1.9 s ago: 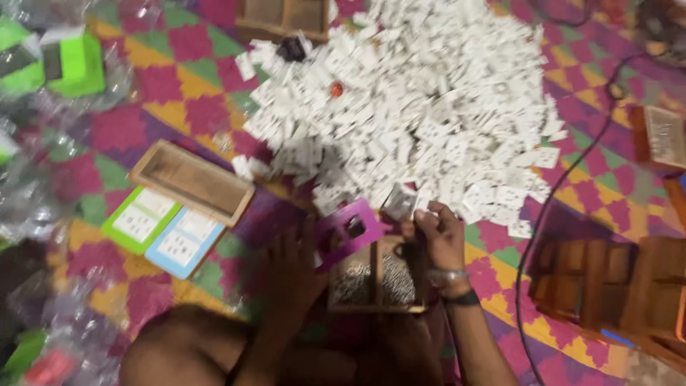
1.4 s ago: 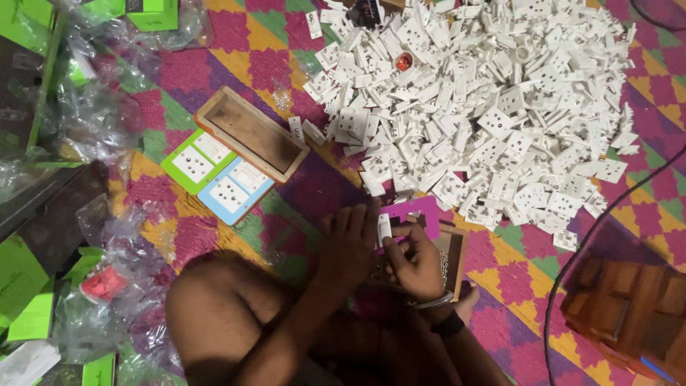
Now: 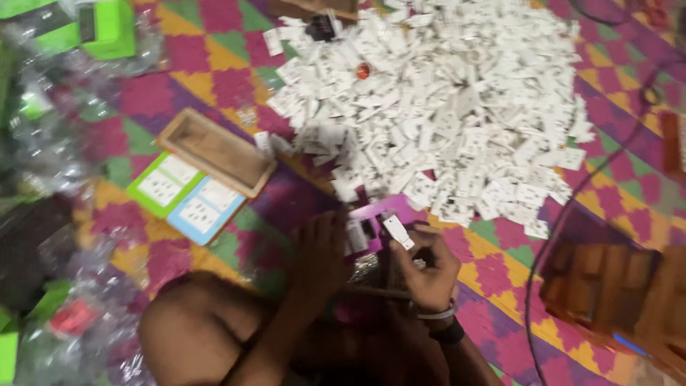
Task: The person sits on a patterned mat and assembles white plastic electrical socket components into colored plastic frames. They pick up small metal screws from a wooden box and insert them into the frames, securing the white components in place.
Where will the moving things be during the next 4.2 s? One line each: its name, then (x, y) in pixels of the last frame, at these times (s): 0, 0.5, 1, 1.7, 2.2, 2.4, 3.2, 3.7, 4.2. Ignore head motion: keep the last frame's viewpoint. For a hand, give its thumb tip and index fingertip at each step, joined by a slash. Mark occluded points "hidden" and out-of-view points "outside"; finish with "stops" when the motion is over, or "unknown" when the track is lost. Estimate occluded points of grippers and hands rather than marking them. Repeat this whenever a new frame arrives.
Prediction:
purple plastic switchboard frame: (372, 227) (373, 232) (334, 247) (309, 250) (359, 230) stops
white rectangular switch: (357, 235) (359, 239) (316, 254) (290, 259) (346, 235) (349, 235) stops
white rectangular switch: (398, 231) (370, 231) (329, 248) (303, 255) (358, 229) stops
left hand: (346, 257)/(342, 209) (359, 259)/(348, 207) (375, 244)/(361, 198) (406, 230)/(403, 182) (344, 254)/(334, 207) (348, 248)/(335, 206) (343, 258)/(334, 210) (350, 256)/(340, 212) (349, 253)/(336, 214)
right hand: (394, 243)/(410, 239) (381, 240)/(382, 234) (345, 288)/(347, 285) (382, 289)/(385, 281) (369, 273)/(372, 267) (367, 270)/(364, 258) (380, 262)/(377, 256) (375, 247)/(374, 243) (374, 247)/(379, 248)

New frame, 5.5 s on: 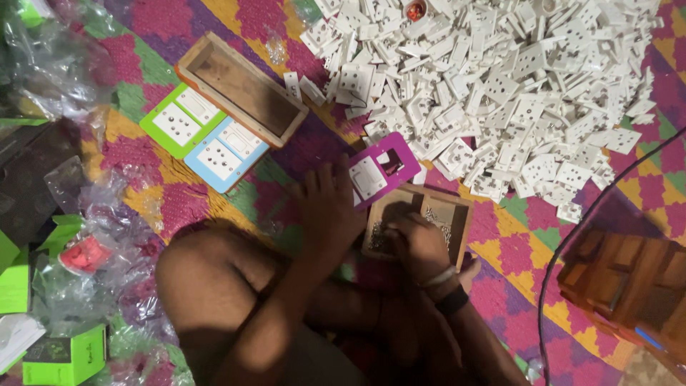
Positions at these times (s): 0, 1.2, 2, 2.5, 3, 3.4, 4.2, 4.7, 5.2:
purple plastic switchboard frame: (373, 175) (403, 191) (402, 192) (396, 192) (379, 186) (394, 188) (416, 218) (414, 225) (403, 203)
white rectangular switch: (361, 180) (391, 196) (388, 197) (382, 197) (365, 190) (380, 192) (405, 220) (407, 229) (391, 206)
white rectangular switch: (373, 174) (403, 190) (402, 191) (396, 191) (378, 187) (393, 187) (418, 218) (419, 227) (404, 202)
left hand: (368, 203)/(339, 158) (381, 215)/(376, 167) (393, 219)/(373, 169) (384, 221)/(364, 173) (376, 217)/(348, 178) (377, 213)/(366, 164) (388, 233)/(402, 184) (397, 223)/(406, 193) (381, 229)/(378, 176)
right hand: (388, 233)/(388, 227) (401, 215)/(399, 209) (396, 209)/(402, 206) (388, 216)/(397, 205) (454, 225)/(457, 223) (424, 228)/(421, 207) (448, 224)/(443, 219) (423, 216)/(426, 215) (429, 244)/(428, 237)

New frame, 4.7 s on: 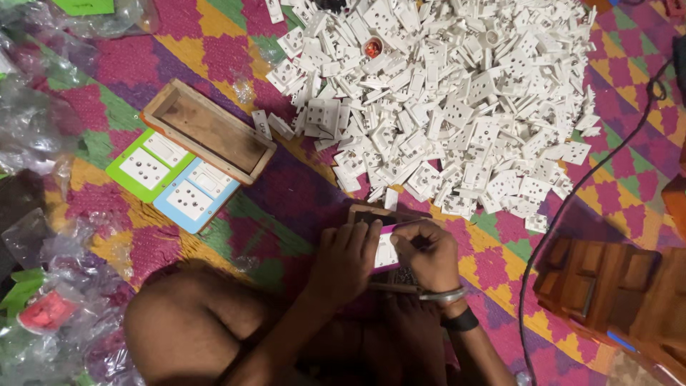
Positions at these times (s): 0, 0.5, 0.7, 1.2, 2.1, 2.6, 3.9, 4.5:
purple plastic switchboard frame: (386, 247) (375, 226) (377, 228) (378, 244) (391, 234) (361, 200) (360, 205) (359, 208)
white rectangular switch: (379, 251) (364, 230) (366, 232) (374, 249) (382, 235) hidden (357, 211) (357, 214)
white rectangular switch: (390, 248) (375, 225) (377, 228) (382, 247) (392, 228) hidden (364, 201) (363, 203)
left hand: (370, 246)/(376, 217) (355, 253)/(349, 202) (357, 253)/(352, 202) (367, 246)/(368, 213) (391, 280)/(404, 235) (356, 235)/(362, 197) (353, 238)/(357, 225) (332, 221)/(354, 222)
right hand: (395, 236)/(398, 236) (405, 263)/(404, 257) (410, 261)/(414, 257) (390, 240)/(387, 238) (437, 216)/(424, 217) (392, 226)/(389, 224) (378, 211)/(375, 210) (376, 209)/(385, 220)

